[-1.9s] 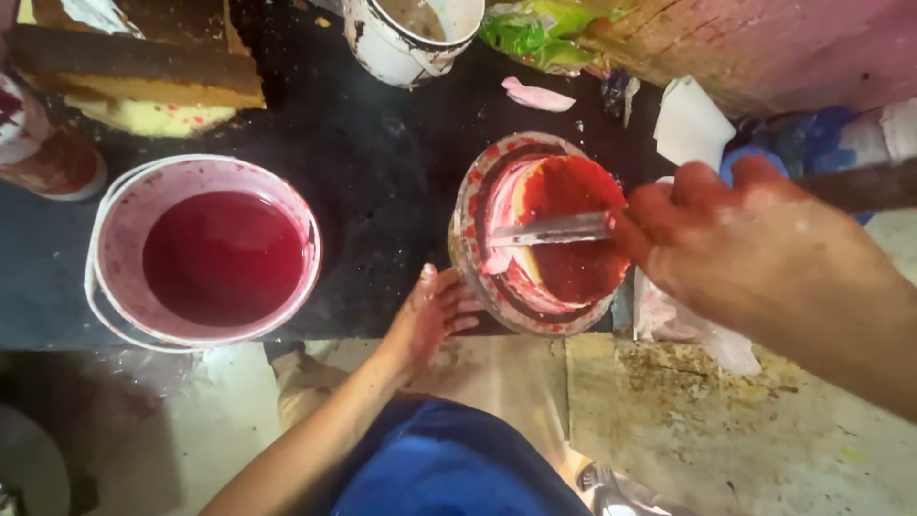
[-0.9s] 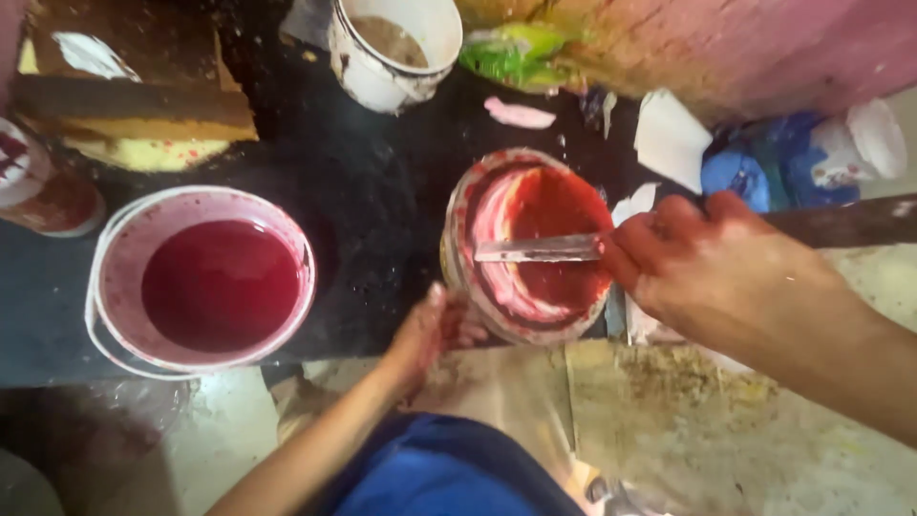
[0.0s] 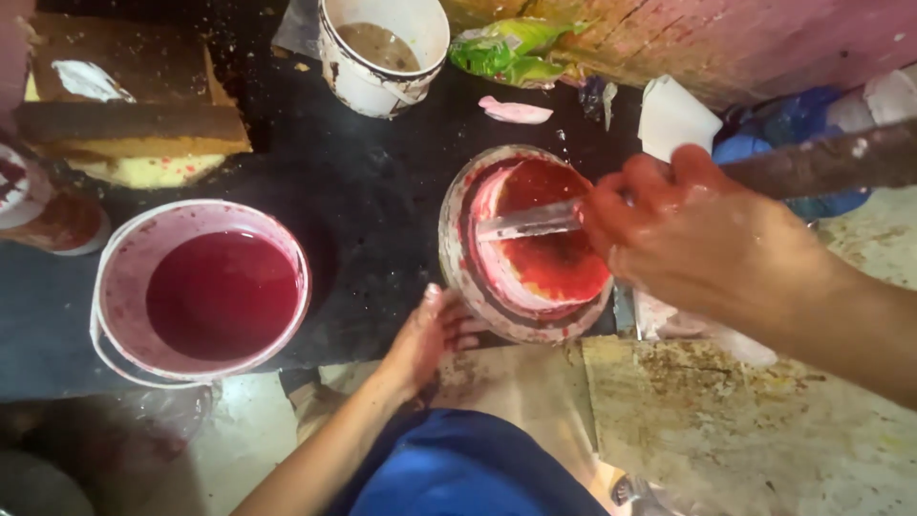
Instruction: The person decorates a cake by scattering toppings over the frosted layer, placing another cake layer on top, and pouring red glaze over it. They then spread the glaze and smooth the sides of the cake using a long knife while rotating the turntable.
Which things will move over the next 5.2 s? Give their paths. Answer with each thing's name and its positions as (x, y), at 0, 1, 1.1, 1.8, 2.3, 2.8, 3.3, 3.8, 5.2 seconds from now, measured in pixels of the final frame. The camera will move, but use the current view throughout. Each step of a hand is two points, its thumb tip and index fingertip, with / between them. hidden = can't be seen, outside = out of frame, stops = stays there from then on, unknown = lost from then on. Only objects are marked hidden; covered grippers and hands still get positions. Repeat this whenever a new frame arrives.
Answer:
long metal knife: (570, 216) (575, 245) (576, 250) (587, 268) (607, 285) (758, 378) (610, 325) (637, 342) (681, 397)
round red-topped layer cake: (543, 236) (541, 234) (544, 236) (552, 244) (556, 238) (552, 248) (577, 249) (551, 233) (558, 246)
round cake turntable: (526, 245) (519, 238) (523, 242) (533, 250) (537, 246) (542, 263) (572, 265) (546, 250) (553, 263)
left hand: (427, 286)/(470, 290) (462, 285)/(478, 282) (466, 297)/(480, 291) (451, 267)/(464, 258) (446, 275)/(463, 262) (452, 325)/(454, 309) (519, 349)/(520, 338) (461, 263)/(472, 268) (495, 323)/(497, 331)
right hand: (668, 243)/(621, 201) (677, 263)/(657, 225) (680, 271)/(673, 238) (680, 287)/(642, 237) (697, 328)/(681, 290) (820, 428)/(781, 385) (611, 340)/(618, 340) (635, 361)/(644, 325) (683, 426)/(696, 389)

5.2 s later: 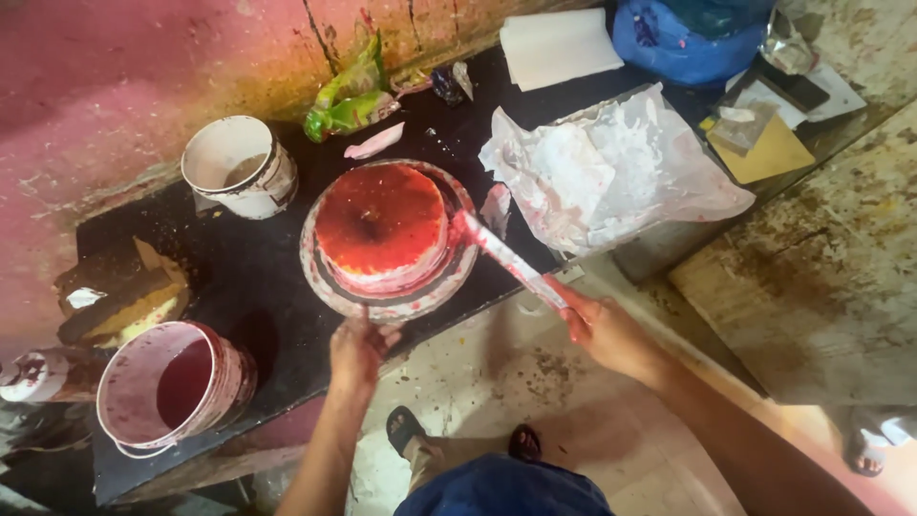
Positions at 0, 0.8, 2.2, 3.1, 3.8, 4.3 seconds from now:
long metal knife: (539, 285) (476, 244) (478, 223) (495, 252) (505, 270) (549, 271)
left hand: (361, 309)/(375, 315) (343, 303)/(356, 309) (323, 302)/(337, 298) (334, 283)/(351, 285) (376, 311)/(391, 315) (366, 313)/(383, 317)
right hand: (563, 309)/(546, 270) (491, 273)/(481, 226) (497, 248)/(485, 199) (496, 257)/(487, 224) (511, 283)/(498, 247) (576, 318)/(570, 275)

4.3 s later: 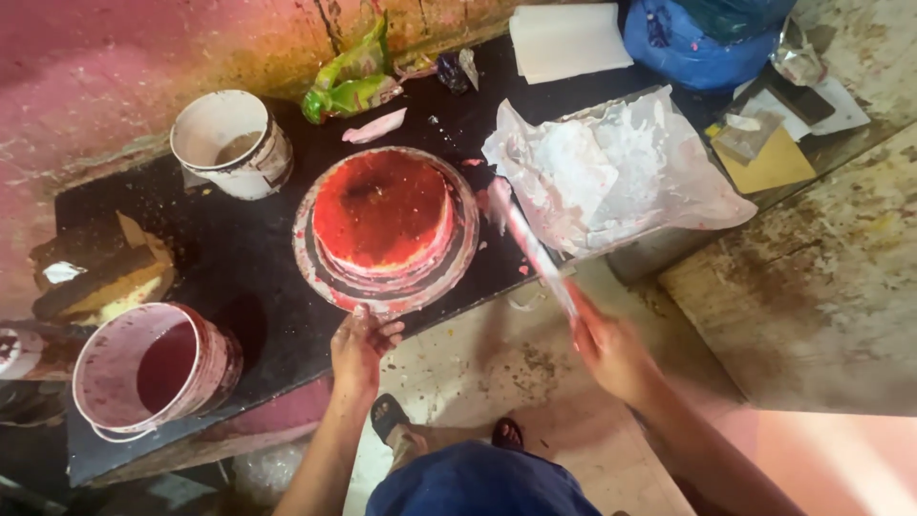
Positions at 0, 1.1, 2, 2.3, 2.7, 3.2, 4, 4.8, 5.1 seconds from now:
long metal knife: (550, 277) (414, 300) (468, 206) (449, 191) (447, 174) (469, 185) (436, 178) (459, 187) (425, 147)
round red-topped layer cake: (383, 216) (387, 214) (382, 203) (374, 208) (369, 197) stops
round cake turntable: (385, 232) (393, 228) (393, 228) (381, 227) (375, 217) stops
left hand: (359, 307)/(376, 312) (385, 441)/(395, 430) (424, 218)/(416, 185) (437, 187)/(423, 154) (428, 176)/(421, 145) stops
right hand: (575, 326)/(572, 283) (574, 79)/(560, 92) (495, 291)/(489, 243) (483, 283)/(476, 230) (487, 260)/(479, 205) (506, 267)/(503, 217) (480, 274)/(472, 222) (505, 284)/(499, 232) (466, 251)/(461, 199)

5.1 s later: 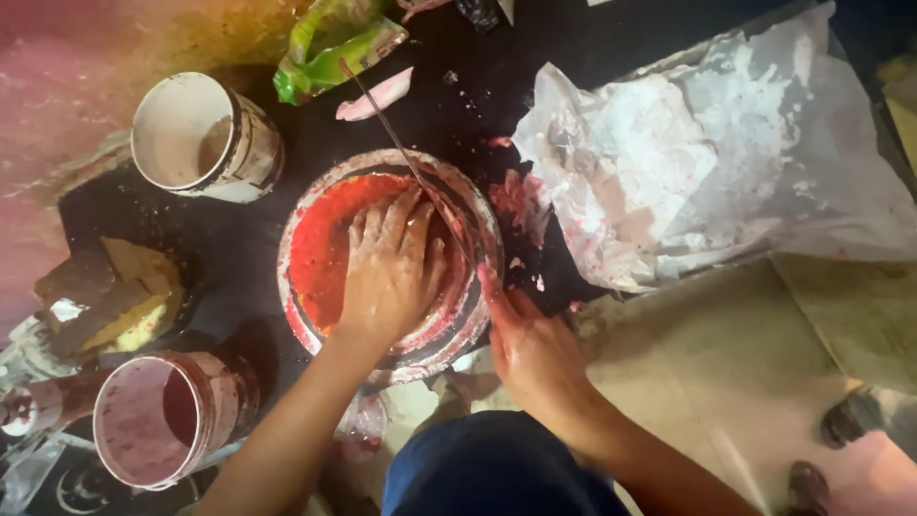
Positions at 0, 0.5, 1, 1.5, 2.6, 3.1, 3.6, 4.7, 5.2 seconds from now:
long metal knife: (434, 198) (454, 221) (476, 251) (469, 264) (451, 228) (427, 201) (510, 200) (434, 215) (511, 203)
right hand: (504, 337)/(491, 273) (521, 350)/(509, 291) (544, 380)/(533, 318) (522, 380)/(507, 315) (519, 375)/(506, 309) (505, 334)/(489, 275) (564, 324)/(557, 268) (504, 326)/(489, 273) (573, 329)/(562, 277)

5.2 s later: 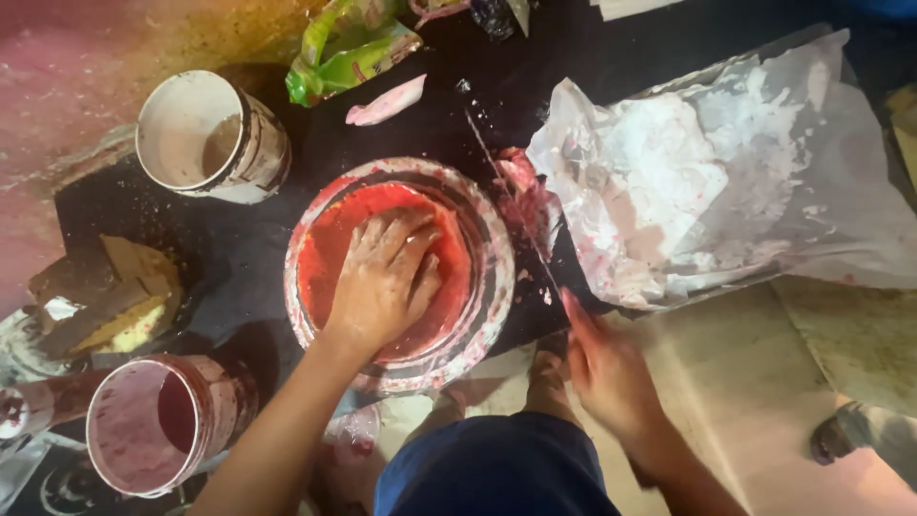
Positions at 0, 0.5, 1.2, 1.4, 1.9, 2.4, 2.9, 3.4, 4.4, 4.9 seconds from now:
long metal knife: (519, 212) (436, 215) (467, 255) (502, 225) (446, 237) (449, 230) (503, 204) (437, 214) (511, 215) (428, 207)
left hand: (435, 263)/(433, 227) (432, 258)/(425, 216) (428, 258)/(420, 213) (432, 263)/(429, 224) (431, 253)/(417, 215) (426, 252)/(413, 210) (433, 270)/(431, 232) (432, 266)/(427, 220) (437, 275)/(432, 236) (433, 270)/(428, 222)
right hand: (575, 342)/(567, 288) (514, 360)/(502, 296) (538, 383)/(522, 318) (564, 354)/(556, 298) (533, 376)/(516, 314) (518, 355)/(506, 299) (559, 327)/(550, 275) (520, 363)/(508, 302) (562, 309)/(550, 266) (496, 330)/(484, 273)

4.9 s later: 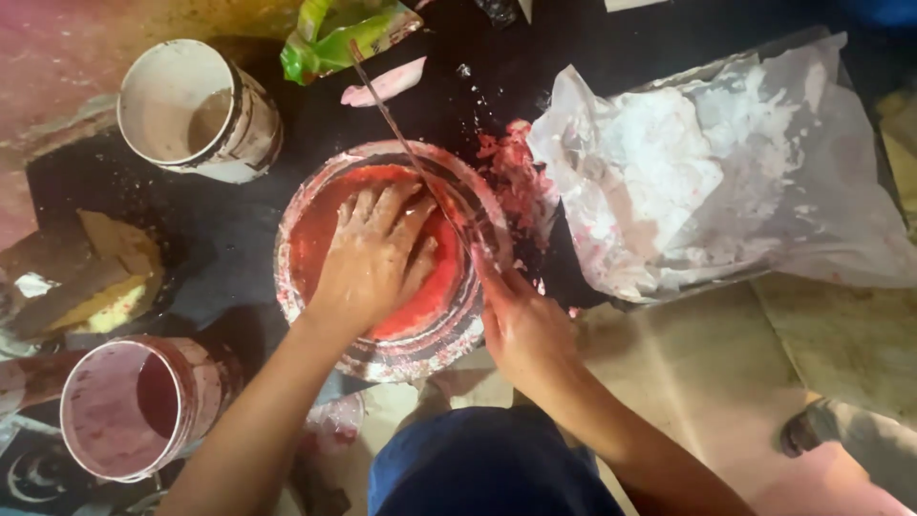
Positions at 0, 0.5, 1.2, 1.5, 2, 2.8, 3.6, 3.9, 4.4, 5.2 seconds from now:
long metal knife: (431, 183) (464, 218) (453, 222) (459, 225) (485, 262) (442, 189) (499, 195) (490, 203) (469, 213) (483, 195)
left hand: (432, 248)/(431, 198) (428, 254)/(427, 206) (434, 242)/(428, 200) (437, 244)/(433, 197) (434, 245)/(431, 204) (442, 254)/(441, 211) (441, 266)/(445, 231) (439, 253)/(438, 204) (449, 249)/(451, 203) (441, 254)/(444, 209)
right hand: (491, 311)/(484, 254) (526, 349)/(516, 292) (523, 357)/(512, 298) (524, 361)/(513, 304) (545, 381)/(534, 329) (506, 330)/(498, 272) (561, 312)/(552, 263) (556, 340)/(547, 286) (520, 356)/(516, 298) (541, 338)/(537, 284)

